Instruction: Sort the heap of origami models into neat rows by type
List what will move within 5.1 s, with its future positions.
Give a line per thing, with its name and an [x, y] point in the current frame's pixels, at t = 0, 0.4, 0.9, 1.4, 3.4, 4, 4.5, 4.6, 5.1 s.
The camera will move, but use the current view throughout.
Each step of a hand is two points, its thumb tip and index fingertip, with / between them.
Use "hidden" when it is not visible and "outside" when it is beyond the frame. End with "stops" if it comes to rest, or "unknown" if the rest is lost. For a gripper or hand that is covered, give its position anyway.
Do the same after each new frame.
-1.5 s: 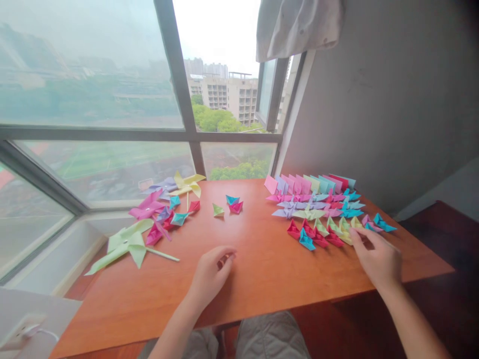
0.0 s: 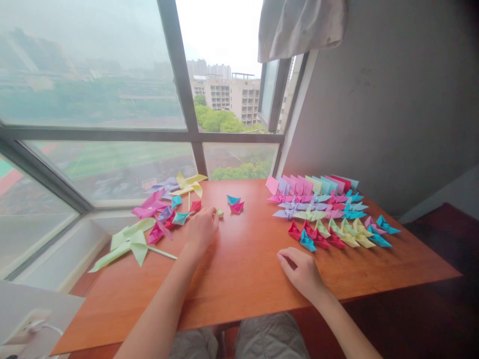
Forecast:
light green paper boat: [219, 213] [223, 217] [228, 222] [258, 258] [394, 239] stops
magenta paper boat: [237, 208] [237, 208] [237, 208] [237, 208] [237, 208] [238, 208] [244, 215] [249, 223] [261, 259]
left hand: [214, 215]/[216, 216] [223, 213]/[223, 217] [218, 228]/[222, 228] [244, 257]/[250, 260] [232, 249]/[237, 246] [231, 208]/[233, 203] [237, 215]/[241, 214] [239, 222]/[245, 221] [250, 254]/[258, 253]
right hand: [282, 257]/[278, 260] [282, 257]/[279, 260] [282, 256]/[277, 259] [270, 258]/[266, 256] unknown

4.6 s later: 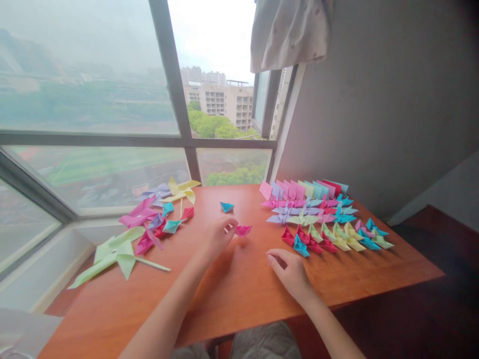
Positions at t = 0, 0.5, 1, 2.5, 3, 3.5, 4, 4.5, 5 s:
magenta paper boat: [242, 230] [254, 267] [283, 265] [301, 263] stops
light blue paper boat: [172, 226] [172, 226] [172, 226] [172, 226] [174, 227] [200, 235] [249, 282] [289, 270] [317, 264]
left hand: [233, 229]/[238, 228] [243, 262]/[251, 261] [221, 264]/[226, 263] [184, 243]/[187, 239] [166, 231]/[169, 225] [190, 240]/[194, 234] [236, 282]/[244, 279] [226, 280]/[234, 278] [219, 282]/[226, 279]
right hand: [271, 257]/[267, 257] [267, 269]/[264, 271] [294, 277]/[291, 277] [266, 279]/[267, 287] [264, 279]/[266, 289] [264, 277]/[264, 283] [266, 279]/[261, 271] [305, 281]/[301, 280] [328, 276]/[329, 275]

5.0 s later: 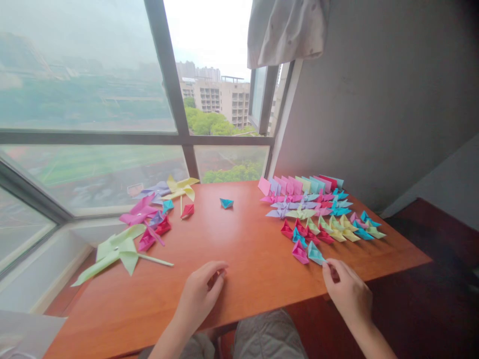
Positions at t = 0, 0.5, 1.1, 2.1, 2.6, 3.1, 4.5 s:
magenta paper boat: [147, 240] [147, 240] [147, 240] [147, 236] [243, 267] [262, 273] [328, 250]
left hand: [222, 275]/[229, 272] [223, 274]/[228, 272] [205, 252]/[210, 249] [137, 246]/[137, 240] [226, 266]/[234, 269] [232, 275]/[240, 275] [225, 275]/[232, 272]
right hand: [326, 265]/[326, 264] [322, 262]/[324, 263] [275, 271]/[273, 276] [262, 269]/[262, 276] [266, 272]/[262, 266] [278, 282]/[276, 286] [338, 261]/[340, 258]

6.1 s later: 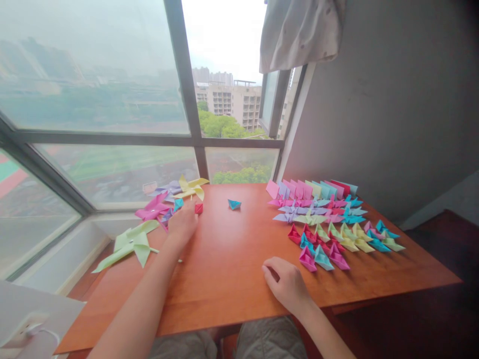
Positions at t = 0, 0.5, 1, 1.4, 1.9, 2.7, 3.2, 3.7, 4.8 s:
red paper boat: [198, 208] [215, 221] [253, 253] [254, 266] [255, 267] [354, 261] [351, 257] [348, 254] [352, 259]
left hand: [194, 212]/[197, 208] [210, 219]/[211, 215] [249, 251]/[249, 251] [247, 258]/[249, 266] [242, 261]/[244, 267] [239, 264]/[242, 267] stops
right hand: [267, 268]/[264, 272] [267, 268]/[265, 273] [264, 273]/[261, 262] [269, 271]/[262, 270] [268, 276]/[266, 279] [366, 272]/[366, 271] [361, 270]/[362, 268] [355, 269]/[355, 263] [353, 270]/[350, 263]

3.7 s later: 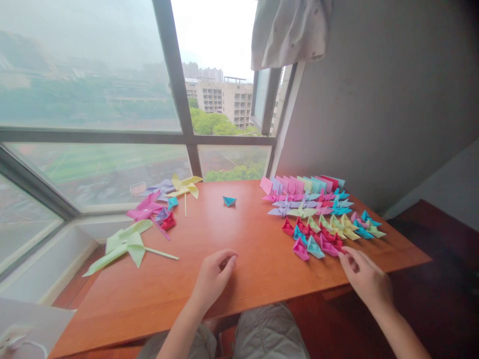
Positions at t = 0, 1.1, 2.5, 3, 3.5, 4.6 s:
red paper boat: [168, 222] [168, 222] [213, 224] [250, 269] [323, 245] [354, 245]
left hand: [235, 258]/[239, 261] [235, 259]/[239, 260] [203, 231]/[207, 228] [237, 270]/[246, 269] [234, 272]/[242, 269] [233, 270]/[239, 266]
right hand: [344, 256]/[344, 250] [342, 256]/[339, 250] [269, 256]/[263, 257] [263, 270]/[258, 267] [332, 258]/[330, 255] [362, 254]/[363, 253]

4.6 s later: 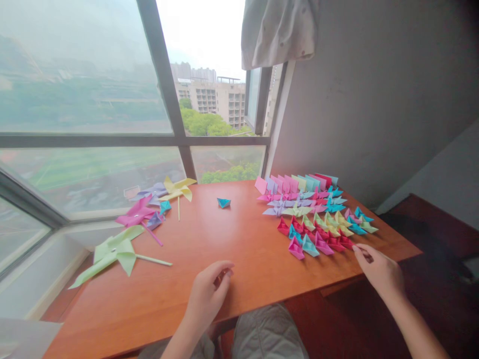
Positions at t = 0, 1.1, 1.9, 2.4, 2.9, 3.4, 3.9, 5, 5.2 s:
lavender paper boat: [154, 220] [154, 220] [155, 220] [156, 221] [217, 234] [251, 260] [337, 237] [358, 239] [359, 241]
left hand: [227, 274]/[234, 270] [162, 226]/[161, 222] [147, 227]/[148, 227] [148, 227]/[151, 229] [206, 240]/[210, 243] [238, 265]/[244, 269] [221, 264]/[225, 264] stops
right hand: [356, 250]/[357, 249] [264, 258]/[259, 261] [263, 259]/[258, 262] [263, 258]/[258, 262] [262, 255]/[257, 255] [262, 261]/[258, 259] [349, 249]/[347, 244] [367, 245]/[367, 243] [370, 243]/[371, 241]

